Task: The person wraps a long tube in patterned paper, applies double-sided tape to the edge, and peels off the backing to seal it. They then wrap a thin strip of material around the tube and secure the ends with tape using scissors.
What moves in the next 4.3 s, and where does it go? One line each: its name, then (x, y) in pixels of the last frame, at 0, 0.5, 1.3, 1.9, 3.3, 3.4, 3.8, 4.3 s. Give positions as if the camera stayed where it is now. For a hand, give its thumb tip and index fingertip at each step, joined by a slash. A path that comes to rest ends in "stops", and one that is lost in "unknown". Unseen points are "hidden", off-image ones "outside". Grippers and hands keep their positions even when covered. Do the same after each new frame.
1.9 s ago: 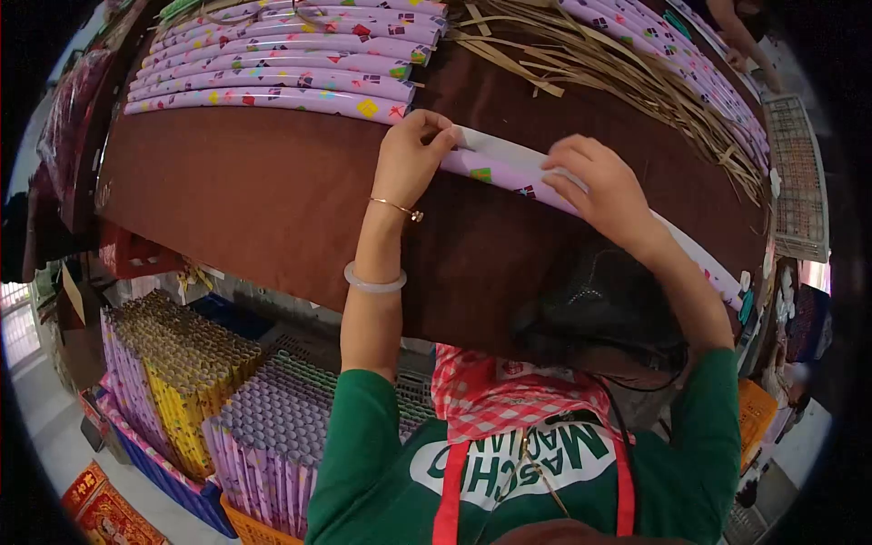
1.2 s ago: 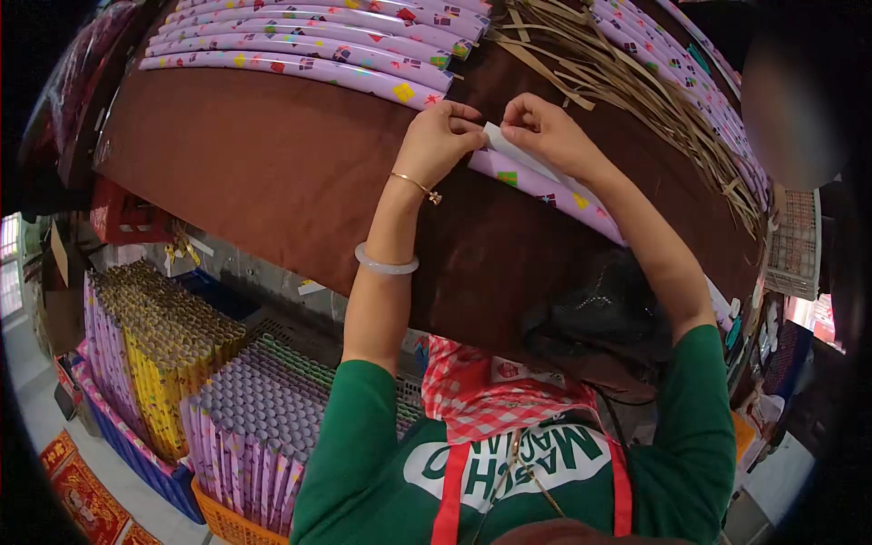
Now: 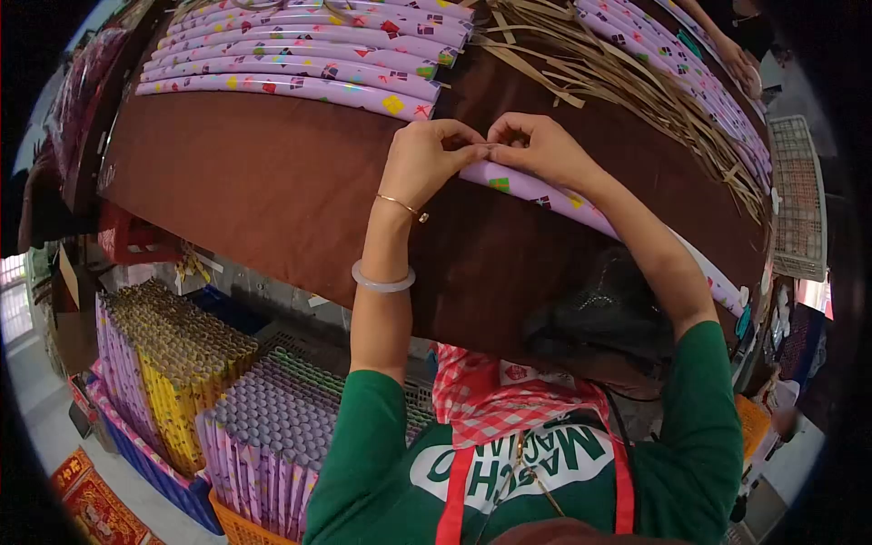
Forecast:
tube wrapped in purple patterned paper: (613, 229) (612, 231) (615, 227) (623, 232) (627, 218) (628, 218) (630, 218) (637, 225)
left hand: (477, 151)/(473, 142) (478, 151)/(469, 147) (471, 148)/(467, 136) (463, 146)/(456, 123) (458, 148)/(454, 123) (458, 147)/(454, 122) (460, 146)/(457, 124) (468, 147)/(455, 124)

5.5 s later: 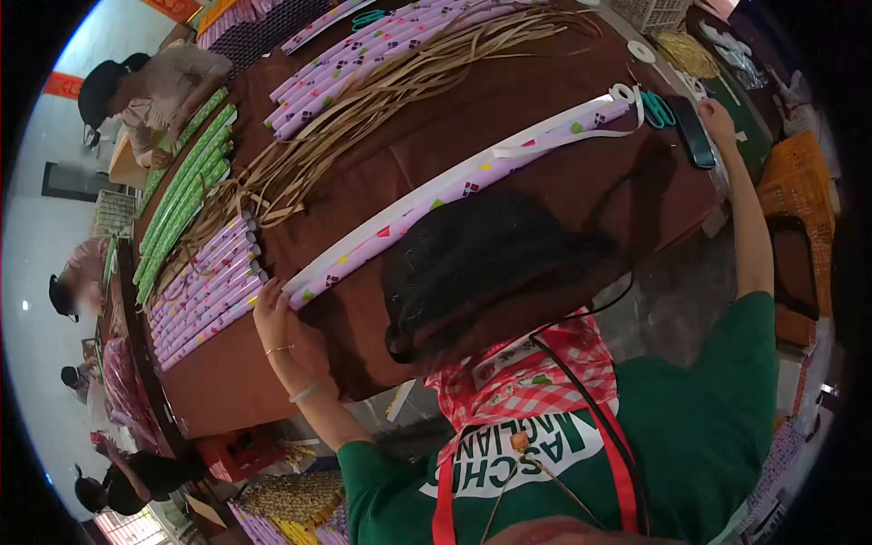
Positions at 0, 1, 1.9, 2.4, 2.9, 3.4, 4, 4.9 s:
tube wrapped in purple patterned paper: (443, 187) (509, 157) (505, 158) (471, 177) (454, 181) (427, 180) (427, 180) (465, 180)
thin brown paper strip: hidden hidden hidden hidden hidden hidden (354, 98) outside
left hand: (282, 292)/(275, 279) (364, 260)/(353, 240) (367, 263)/(357, 241) (370, 262)/(358, 237) (369, 261)/(353, 236) (317, 228)/(310, 216) (318, 208)/(310, 195) (349, 296)/(337, 279)
right hand: (701, 104)/(703, 107) (574, 144)/(568, 125) (579, 147)/(572, 128) (583, 144)/(571, 120) (556, 152)/(548, 128) (411, 126)/(408, 119) (346, 100)/(350, 99) outside

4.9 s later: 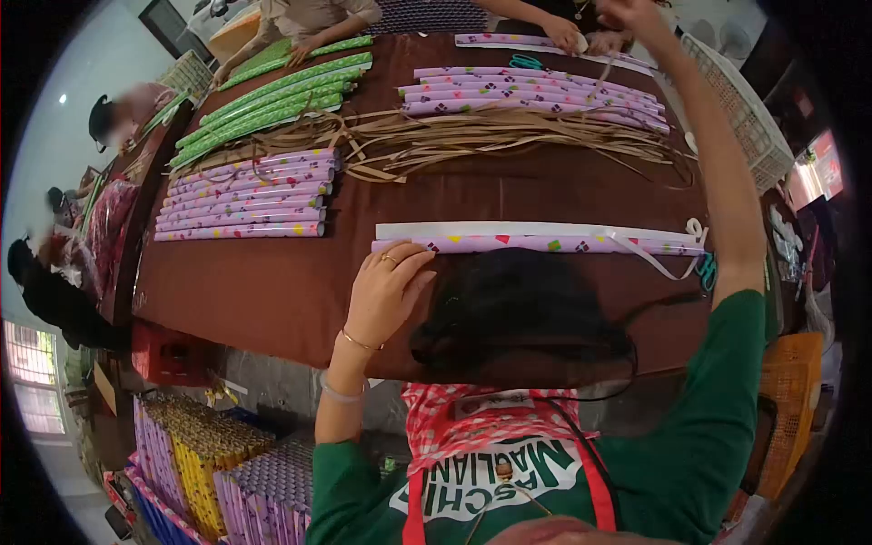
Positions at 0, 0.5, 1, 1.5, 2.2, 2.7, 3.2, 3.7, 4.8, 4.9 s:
thin brown paper strip: (608, 68) (645, 424) (598, 356) (591, 351) (538, 285) (530, 249) (525, 227) stops
left hand: (429, 275)/(428, 255) (563, 322)/(578, 293) (505, 368)/(518, 351) (481, 347)/(483, 341) (400, 276)/(407, 280) (375, 235)/(377, 237) (369, 230)/(365, 230) stops
right hand: (603, 6)/(602, 6) (667, 468)/(664, 469) (609, 350)/(610, 366) (597, 350)/(599, 358) (553, 283)/(555, 295) (550, 252)/(550, 264) (539, 230)/(539, 237) stops

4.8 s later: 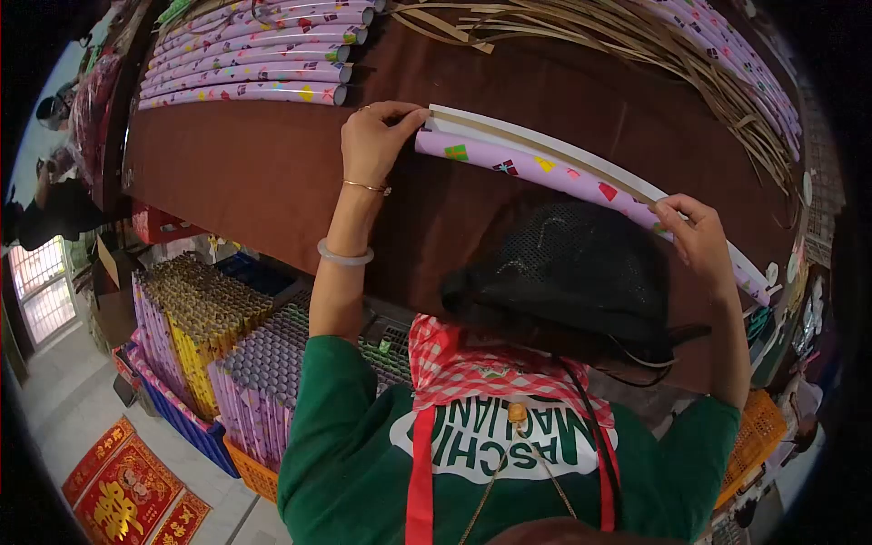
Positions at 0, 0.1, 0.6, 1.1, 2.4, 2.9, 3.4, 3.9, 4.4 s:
tube wrapped in purple patterned paper: (635, 204) (635, 204) (635, 204) (635, 204) (635, 204) (635, 204) (635, 204) (618, 180) (622, 192)
thin brown paper strip: (647, 200) (647, 200) (650, 199) (655, 197) (679, 204) (676, 199) (676, 196) (628, 174) (631, 180)
right hand: (659, 207)/(653, 213) (660, 206)/(653, 213) (663, 203)/(656, 210) (667, 202)/(662, 210) (686, 219)/(690, 224) (683, 217)/(689, 226) (688, 218)/(695, 219) (526, 168)/(509, 122) (561, 204)/(531, 141)

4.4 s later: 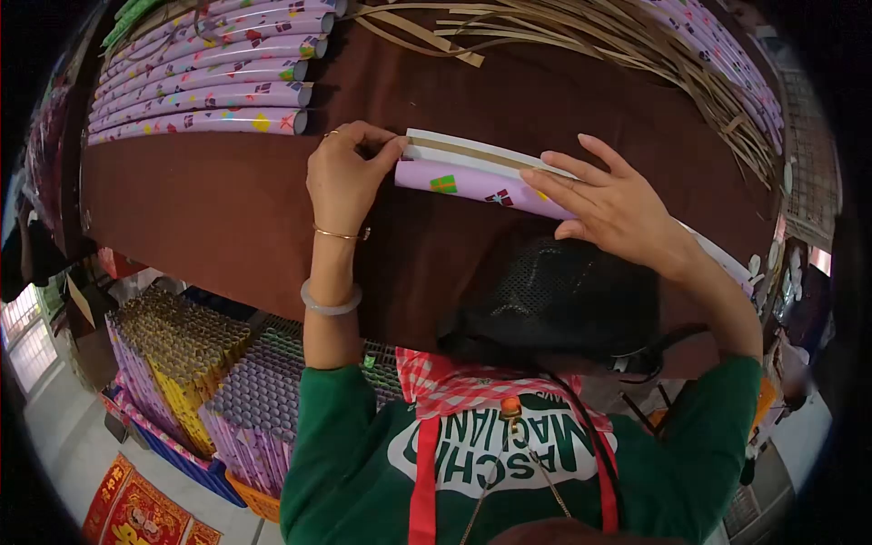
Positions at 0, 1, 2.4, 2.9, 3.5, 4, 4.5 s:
tube wrapped in purple patterned paper: (620, 218) (668, 249) (660, 245) (659, 233) (674, 246) (678, 250) (654, 234)
white tape backing strip: hidden (763, 372) (763, 372) (746, 334) (743, 270) stops
thin brown paper strip: (634, 211) (689, 248) (676, 240) (687, 243) (687, 247) (698, 260) (685, 239)
left hand: (400, 141)/(389, 140) (380, 144)/(367, 136) (524, 215)/(552, 192) (645, 218)/(646, 213) (643, 218)/(647, 214) (640, 217)/(644, 211) (639, 217)/(637, 213)
right hand: (559, 236)/(528, 172) (716, 320)/(729, 305) (709, 281)/(718, 268) (708, 266)/(710, 264) (771, 314)/(774, 311) (687, 272)/(700, 253) (723, 266)/(721, 266)

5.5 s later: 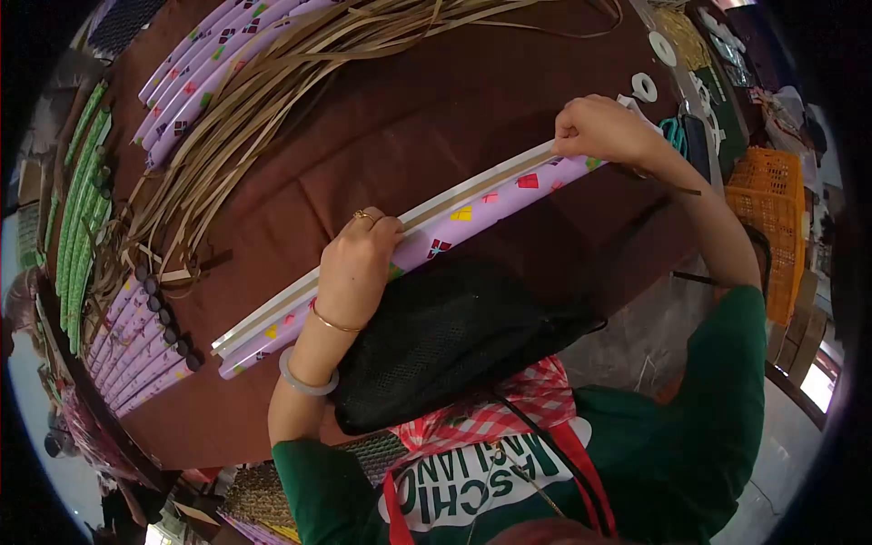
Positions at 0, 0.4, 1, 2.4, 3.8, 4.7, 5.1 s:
tube wrapped in purple patterned paper: (456, 221) (457, 222) (469, 209) (474, 211) (489, 209) (493, 194) (492, 190)
thin brown paper strip: (463, 198) (465, 197) (510, 176) (492, 196) (497, 194) (507, 172) (505, 167)
left hand: (392, 238)/(395, 232) (394, 237)/(395, 233) (390, 238)/(397, 232) (461, 221)/(454, 215) (541, 187)/(537, 173) (550, 197)/(539, 174) (554, 200)/(547, 171)
right hand: (563, 150)/(567, 145) (562, 150)/(569, 145) (436, 241)/(423, 226) (563, 199)/(566, 170) (564, 198)/(566, 170) (618, 118)/(624, 123) (633, 106)/(638, 113)

